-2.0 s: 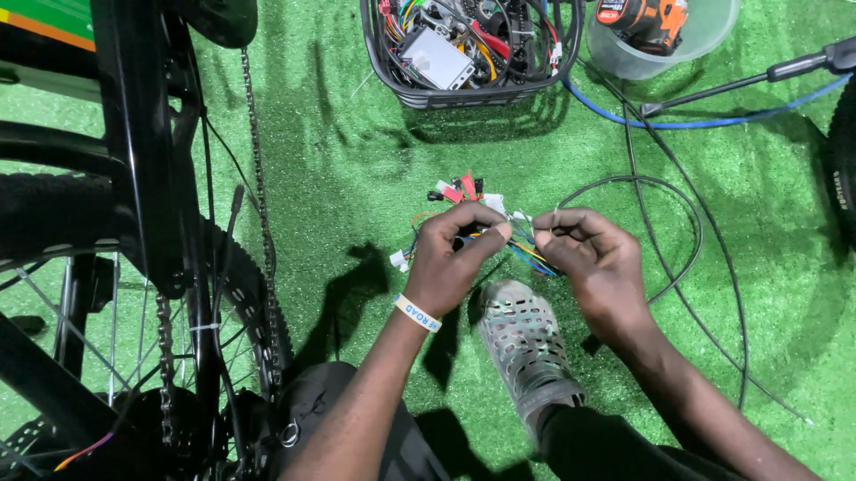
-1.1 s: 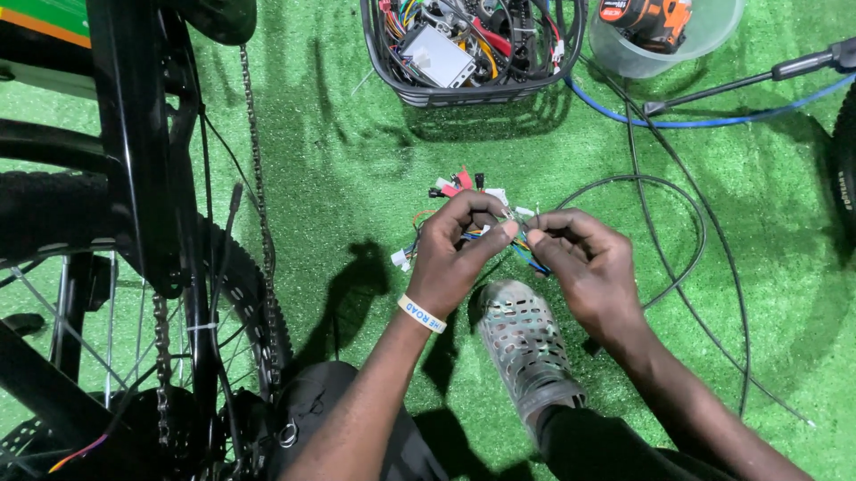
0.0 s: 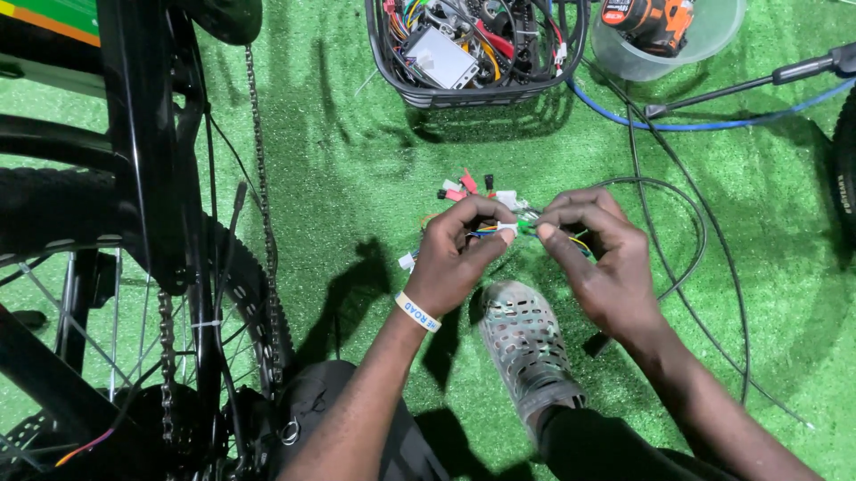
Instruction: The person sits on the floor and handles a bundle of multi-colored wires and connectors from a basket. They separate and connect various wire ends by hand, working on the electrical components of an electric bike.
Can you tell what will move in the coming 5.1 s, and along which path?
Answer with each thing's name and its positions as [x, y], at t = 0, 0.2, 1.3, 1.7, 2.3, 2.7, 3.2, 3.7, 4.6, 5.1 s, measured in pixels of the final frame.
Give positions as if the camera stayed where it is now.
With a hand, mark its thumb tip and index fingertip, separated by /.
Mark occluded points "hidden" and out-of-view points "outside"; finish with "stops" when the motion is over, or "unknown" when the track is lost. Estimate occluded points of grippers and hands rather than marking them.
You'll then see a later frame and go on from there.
multi-colored wire bundle with connectors: [479, 204] [482, 205] [484, 206] [489, 207] [501, 214] [499, 210] [501, 213] [507, 219] [503, 216] [487, 208]
black cable with colored wire ends: [638, 179] [637, 177] [639, 178] [640, 177] [643, 172] [658, 176] [663, 180] [656, 177] [644, 170] [652, 173]
left hand: [508, 235]/[512, 220] [513, 244]/[517, 227] [516, 245]/[523, 231] [516, 248]/[523, 234] [519, 256]/[528, 248] [522, 257]/[532, 251] [515, 262]/[528, 251] [507, 264]/[534, 253] [517, 249]/[514, 221] [508, 227]/[498, 213]
right hand: [541, 231]/[538, 225] [544, 234]/[543, 230] [547, 245]/[551, 246] [554, 247]/[553, 245] [548, 264]/[549, 270] [553, 263]/[551, 265] [550, 260]/[547, 268] [549, 267]/[545, 274] [542, 255]/[540, 249] [530, 242]/[523, 230]

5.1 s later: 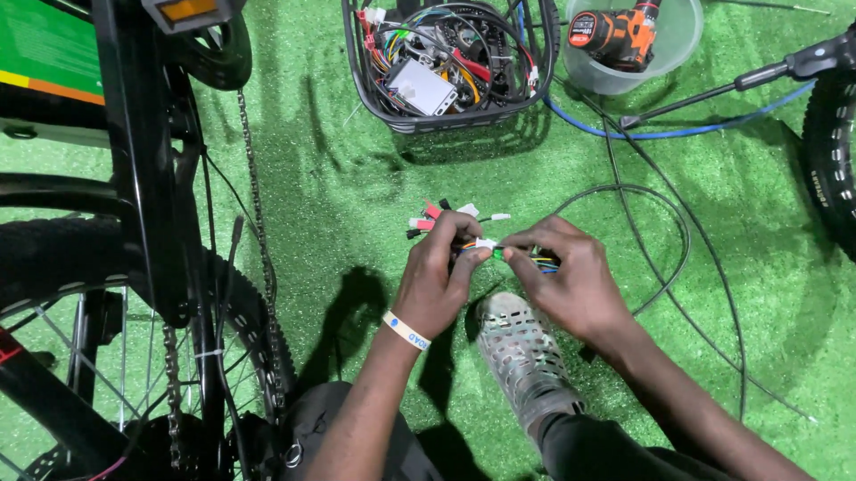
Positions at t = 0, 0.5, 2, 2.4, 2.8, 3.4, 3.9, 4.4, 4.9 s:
left hand: [489, 247]/[479, 234] [481, 244]/[479, 232] [488, 242]/[478, 228] [491, 249]/[498, 238] [496, 249]/[508, 233] [493, 250]/[489, 235] [484, 241]/[483, 236] [486, 237]/[483, 230] [511, 260]/[502, 242]
right hand: [513, 259]/[504, 248] [515, 287]/[501, 266] [514, 260]/[506, 242] [524, 266]/[513, 265] [527, 262]/[513, 261] [518, 263]/[507, 242] [531, 245]/[522, 239] [523, 258]/[519, 227] [524, 242]/[515, 217]

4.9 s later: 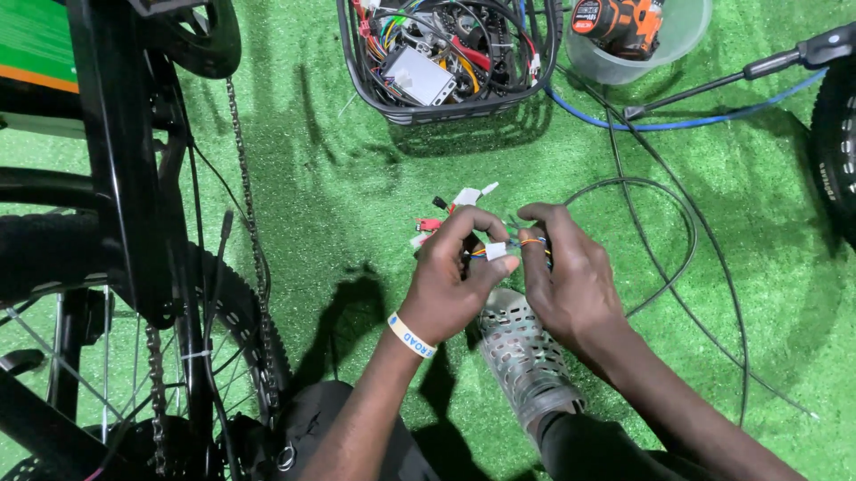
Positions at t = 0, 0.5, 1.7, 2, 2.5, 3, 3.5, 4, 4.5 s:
multi-colored wire bundle with connectors: [471, 227] [462, 231] [460, 232] [459, 230] [466, 231] [470, 230] [455, 220] stops
left hand: [515, 256]/[507, 237] [493, 259]/[495, 240] [492, 246]/[489, 224] [492, 247]/[482, 219] [502, 257]/[498, 244] [499, 253]/[505, 243] [482, 244]/[497, 231] [491, 255]/[491, 248] [486, 260]/[499, 249]
right hand: [528, 237]/[520, 211] [511, 258]/[506, 234] [511, 256]/[516, 219] [518, 251]/[513, 234] [524, 250]/[511, 249] [519, 278]/[523, 271] [525, 259]/[514, 263] [510, 269]/[508, 251] [508, 259]/[508, 248]

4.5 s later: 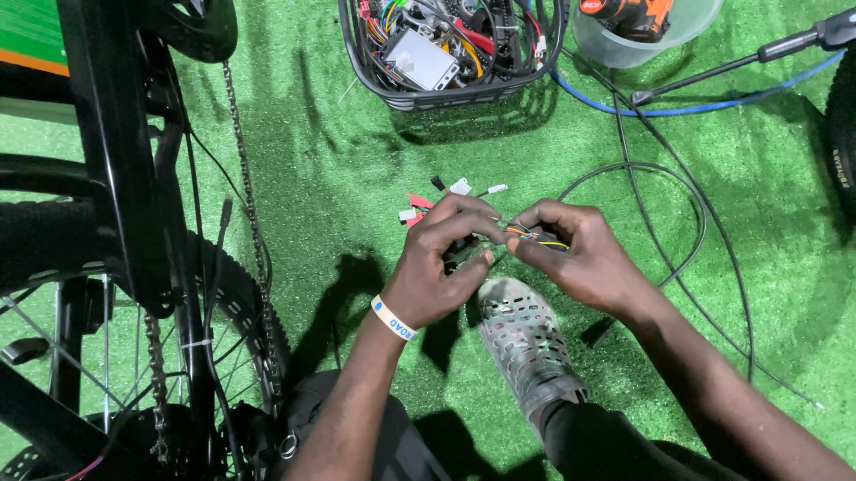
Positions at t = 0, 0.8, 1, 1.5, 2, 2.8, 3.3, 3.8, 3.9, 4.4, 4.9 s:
left hand: [487, 252]/[500, 241] [483, 245]/[483, 221] [486, 243]/[484, 221] [478, 242]/[474, 220] [480, 240]/[469, 222] [482, 232]/[485, 224] [494, 235]/[488, 226] [485, 238]/[487, 218] [484, 241]/[485, 224] [485, 243]/[481, 237] [483, 246]/[481, 243]
right hand: [510, 251]/[510, 239] [508, 244]/[504, 229] [500, 249]/[497, 234] [509, 233]/[510, 225] [509, 226]/[510, 217] [507, 236]/[511, 222] [517, 227]/[515, 222] [524, 229]/[522, 227] [523, 225]/[526, 223] [522, 233]/[523, 234] [522, 238]/[525, 240]

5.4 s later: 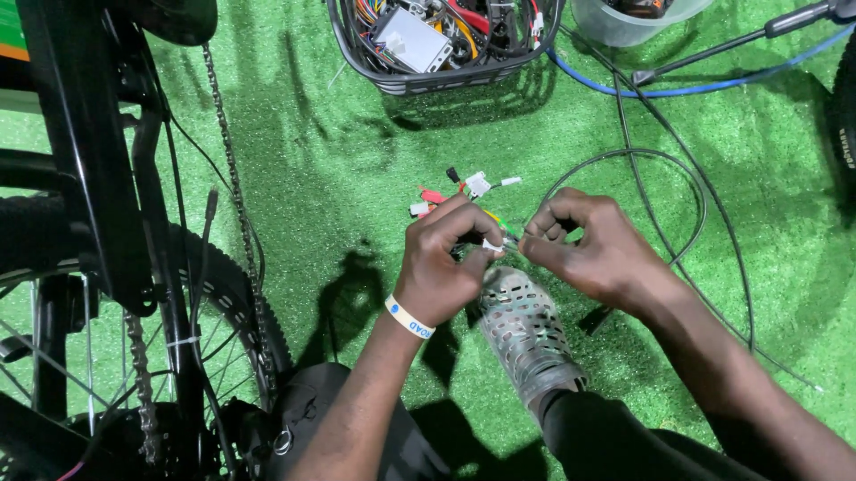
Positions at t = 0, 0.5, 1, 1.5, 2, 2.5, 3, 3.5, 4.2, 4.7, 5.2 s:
multi-colored wire bundle with connectors: [473, 203] [482, 214] [492, 220] [496, 229] [472, 214] [469, 216] [462, 215] [449, 209] [453, 210] [462, 211] [466, 211]
left hand: [494, 244]/[495, 246] [497, 249]/[502, 256] [502, 258]/[509, 265] [500, 270]/[516, 276] [498, 241]/[496, 229] [487, 230]/[490, 210] [484, 235]/[485, 213] [469, 222]/[467, 206] [485, 238]/[478, 208] [489, 238]/[488, 215] [491, 238]/[491, 213]
right hand: [526, 247]/[534, 248] [527, 257]/[532, 259] [532, 269]/[533, 274] [531, 274]/[530, 275] [535, 253]/[522, 239] [528, 237]/[520, 207] [511, 245]/[511, 235] [512, 252]/[507, 249] [519, 243]/[526, 246] [528, 245]/[532, 243] [521, 230]/[524, 232]

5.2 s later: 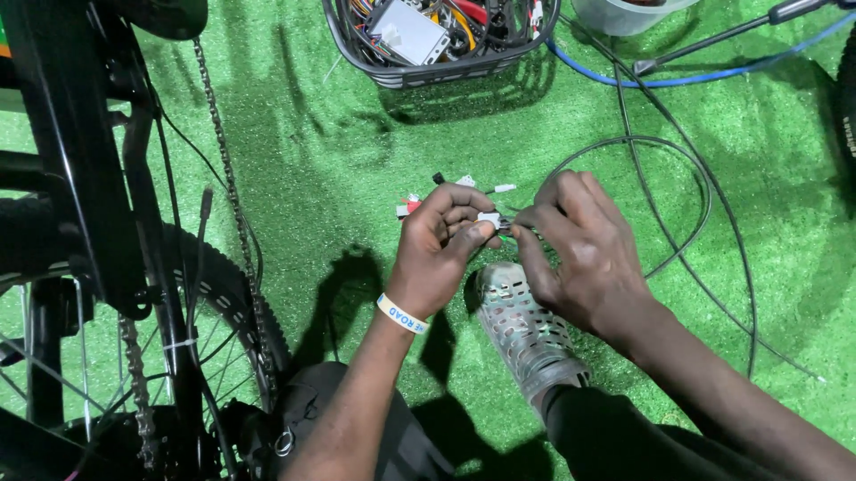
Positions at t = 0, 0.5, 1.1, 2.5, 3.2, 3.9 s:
left hand: [489, 234]/[488, 209] [496, 238]/[496, 220] [495, 231]/[498, 217] [505, 226]/[508, 216] [505, 229]/[511, 218] [471, 213]/[476, 207]
right hand: [518, 226]/[522, 227] [522, 237]/[525, 233] [521, 234]/[525, 224] [527, 227]/[528, 226] [519, 230]/[522, 233] [536, 231]/[535, 228]

